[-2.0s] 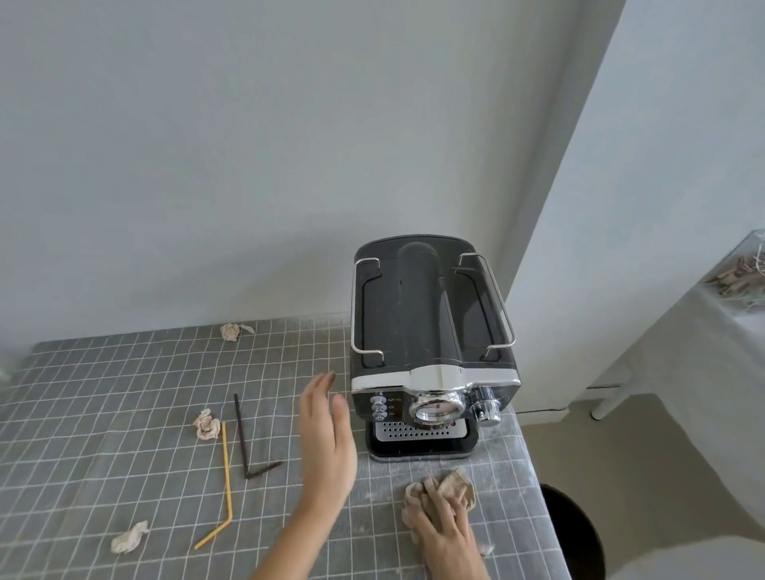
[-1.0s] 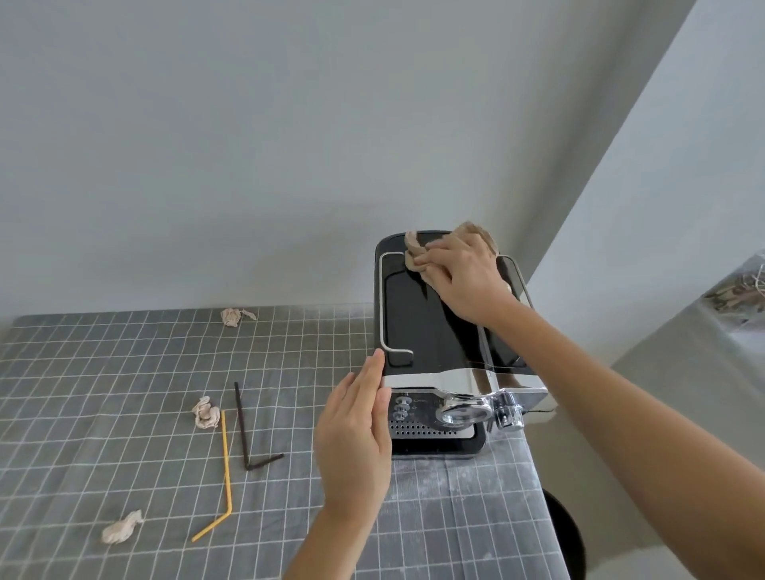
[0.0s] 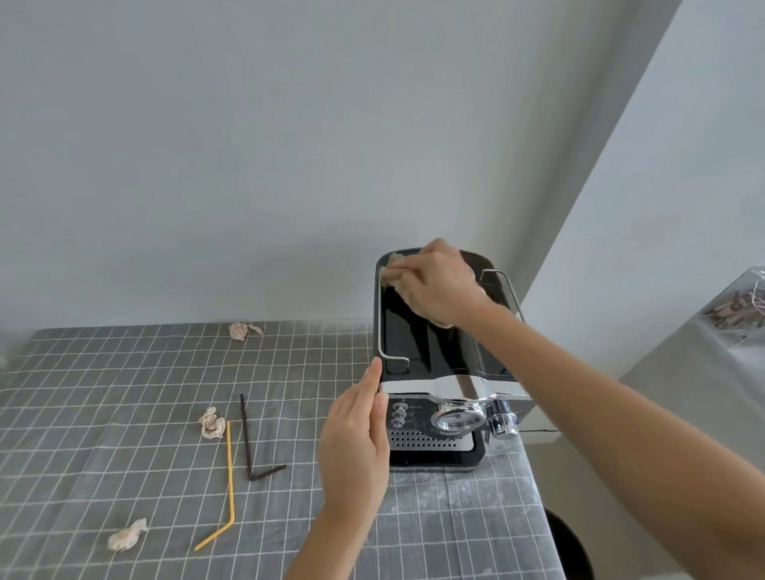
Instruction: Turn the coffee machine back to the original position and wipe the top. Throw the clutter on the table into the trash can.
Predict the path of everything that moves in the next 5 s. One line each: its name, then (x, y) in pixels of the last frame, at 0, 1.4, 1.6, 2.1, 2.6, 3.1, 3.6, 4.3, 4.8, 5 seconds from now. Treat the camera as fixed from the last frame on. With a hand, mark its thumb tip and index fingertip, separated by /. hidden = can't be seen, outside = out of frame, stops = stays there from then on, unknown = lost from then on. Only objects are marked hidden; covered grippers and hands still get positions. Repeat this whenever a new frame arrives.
beige cloth: (400, 273) (423, 243) (419, 280) (447, 285) (440, 426) (452, 531) (457, 535) stops
dark brown bendy straw: (247, 448) (247, 448) (247, 448) (247, 448) (247, 448) (247, 448) (247, 448) (244, 435) (253, 382) (243, 349)
left hand: (381, 392)/(377, 359) (385, 396)/(381, 360) (386, 396)/(383, 359) (388, 391)/(383, 357) (385, 392)/(381, 357) (385, 399)/(373, 363) (287, 501)/(273, 463) (146, 544)/(154, 526) (221, 421)/(227, 407) (220, 428)/(212, 433)
right hand: (411, 273)/(395, 281) (430, 250)/(423, 235) (418, 301)/(413, 299) (453, 310)/(446, 289) (477, 464)/(458, 423) (447, 571)/(429, 519) (362, 527)/(350, 504) (236, 426)/(253, 422) (256, 387)/(260, 393) (238, 351)/(251, 364)

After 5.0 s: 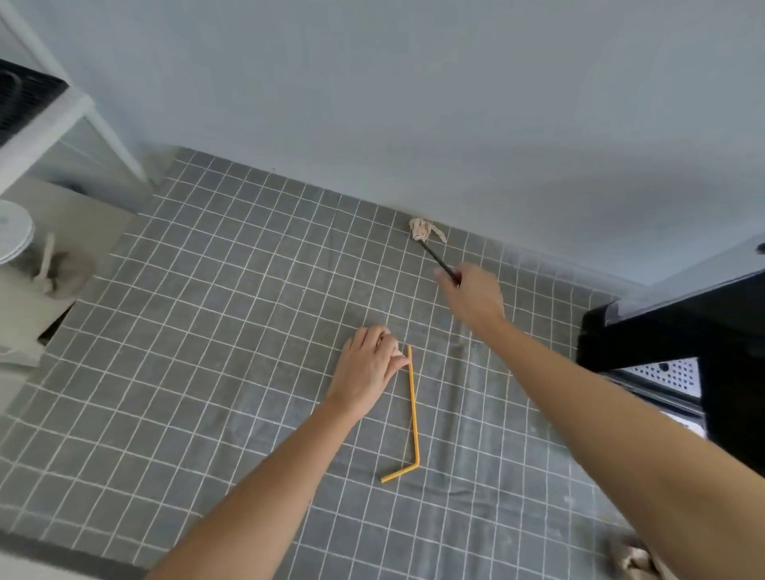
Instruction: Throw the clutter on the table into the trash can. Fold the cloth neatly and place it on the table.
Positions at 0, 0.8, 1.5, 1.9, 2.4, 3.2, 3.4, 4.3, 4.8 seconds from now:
beige cloth: (636, 561) (636, 561) (636, 561) (636, 561) (636, 561) (636, 561) (636, 561) outside outside
yellow bendy straw: (414, 417) (416, 404) outside outside outside (656, 575) (656, 575) hidden hidden
dark brown bendy straw: (445, 267) (439, 268) outside outside outside hidden hidden hidden hidden
crumpled tissue: (392, 348) (488, 449) (606, 574) hidden hidden hidden hidden hidden hidden
crumpled tissue: (422, 230) (513, 372) outside outside hidden hidden hidden hidden hidden
left hand: (406, 355)/(390, 354) (414, 394)/(411, 401) (630, 563)/(618, 542) outside outside outside/(747, 563) outside outside outside
right hand: (439, 267)/(448, 288) (449, 274)/(444, 264) (641, 561)/(633, 569) outside outside outside outside outside outside

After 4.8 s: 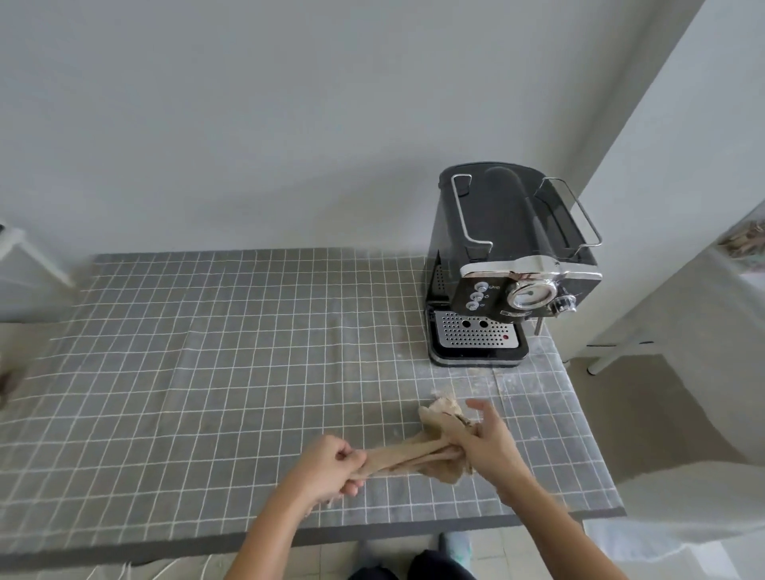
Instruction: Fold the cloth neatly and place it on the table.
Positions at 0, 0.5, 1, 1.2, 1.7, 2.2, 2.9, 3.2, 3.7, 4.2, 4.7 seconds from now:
beige cloth: (424, 447) (402, 424) (377, 428) (367, 430) (366, 408) (345, 357) (357, 466) (353, 457) (359, 448) (332, 443) (326, 453)
left hand: (365, 455)/(364, 467) (344, 386)/(353, 393) (359, 397)/(379, 386) (325, 392)/(335, 390) (288, 376)/(278, 376) (278, 350)/(279, 335) (254, 558)/(258, 551) (271, 454)/(276, 447) (431, 418)/(427, 394) (357, 396)/(371, 382) (352, 411)/(353, 390)
right hand: (439, 415)/(461, 401) (453, 407)/(452, 388) (382, 443)/(387, 406) (410, 412)/(400, 406) (430, 378)/(440, 385) (448, 284)/(440, 279) (458, 507)/(480, 519) (439, 436)/(441, 447) (430, 485)/(440, 497) (375, 464)/(380, 465) (365, 471)/(371, 463)

